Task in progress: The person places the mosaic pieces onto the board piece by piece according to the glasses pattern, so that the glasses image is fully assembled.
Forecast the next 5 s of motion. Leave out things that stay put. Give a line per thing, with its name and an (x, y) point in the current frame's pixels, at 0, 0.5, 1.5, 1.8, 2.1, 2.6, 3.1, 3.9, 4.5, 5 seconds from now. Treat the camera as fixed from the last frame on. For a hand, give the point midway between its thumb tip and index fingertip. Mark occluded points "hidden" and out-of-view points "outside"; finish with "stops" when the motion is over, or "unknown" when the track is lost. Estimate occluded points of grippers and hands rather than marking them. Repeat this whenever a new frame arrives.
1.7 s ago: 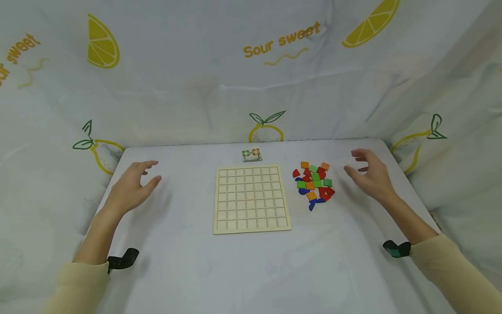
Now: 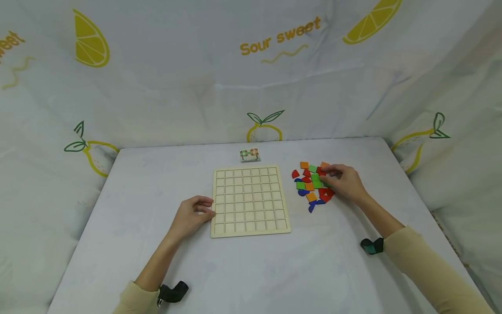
red quarter-circle tile: (322, 174) (324, 173) (325, 175) (326, 175) (325, 174) (327, 172) (307, 171) (275, 178) stops
right hand: (329, 174) (330, 174) (332, 174) (332, 174) (333, 174) (333, 171) (314, 171) (281, 180) stops

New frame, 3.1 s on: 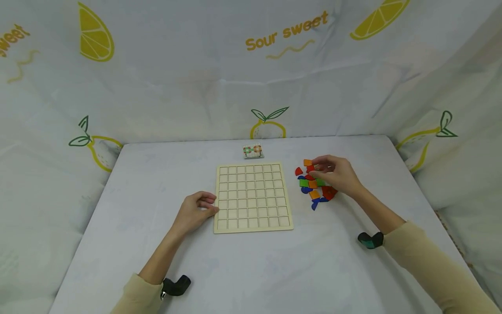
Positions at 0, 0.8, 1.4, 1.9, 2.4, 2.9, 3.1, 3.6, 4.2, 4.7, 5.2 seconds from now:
red quarter-circle tile: (311, 168) (278, 175) stops
orange square tile: (307, 162) (307, 162) (307, 162) (307, 162) (307, 162) (307, 162) (307, 162) (307, 161) (308, 160) (308, 160) (297, 157)
right hand: (318, 169) (284, 177) (283, 176) (283, 176) (289, 171) (311, 159) (314, 160) (314, 160) (315, 159) (314, 160) (303, 159)

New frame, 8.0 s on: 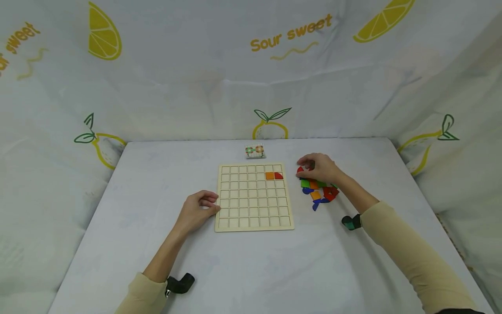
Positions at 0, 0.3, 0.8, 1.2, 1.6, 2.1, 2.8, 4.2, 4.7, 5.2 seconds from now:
red quarter-circle tile: (300, 170) (301, 170) (302, 168) (292, 165) (269, 171) (263, 174) stops
right hand: (303, 170) (305, 170) (306, 170) (296, 167) (273, 173) (266, 176) (265, 176) (268, 176) (284, 166) (312, 164)

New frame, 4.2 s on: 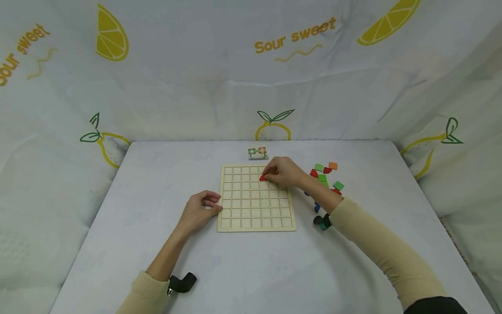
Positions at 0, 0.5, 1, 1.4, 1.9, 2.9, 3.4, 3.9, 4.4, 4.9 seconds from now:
orange square tile: (333, 166) (333, 166) (333, 165) (333, 165) (333, 164) (314, 160) (283, 171) (267, 185) stops
right hand: (270, 177) (287, 168) (315, 166) (335, 164) (340, 165) (321, 160) (290, 173) (272, 186) (268, 186) (276, 181)

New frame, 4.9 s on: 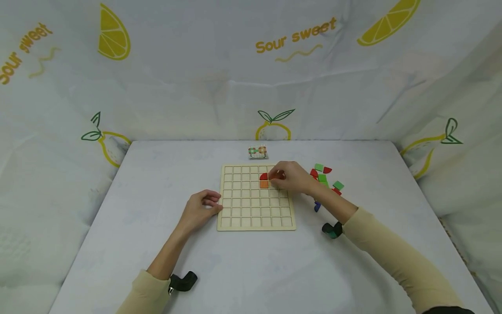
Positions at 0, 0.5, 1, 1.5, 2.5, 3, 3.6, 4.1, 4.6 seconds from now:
red quarter-circle tile: (314, 173) (314, 173) (314, 173) (314, 172) (292, 174) (268, 191) stops
right hand: (276, 180) (303, 167) (319, 172) (318, 173) (298, 176) (274, 194) stops

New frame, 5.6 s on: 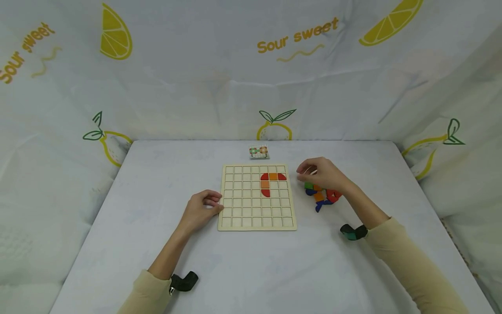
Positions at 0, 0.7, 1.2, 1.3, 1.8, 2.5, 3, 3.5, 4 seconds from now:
orange square tile: (318, 188) (317, 187) (318, 186) (317, 186) (309, 182) (283, 187) (275, 193) stops
right hand: (304, 177) (324, 189) (324, 189) (325, 188) (316, 185) (289, 190) (281, 195) (282, 194) (299, 181)

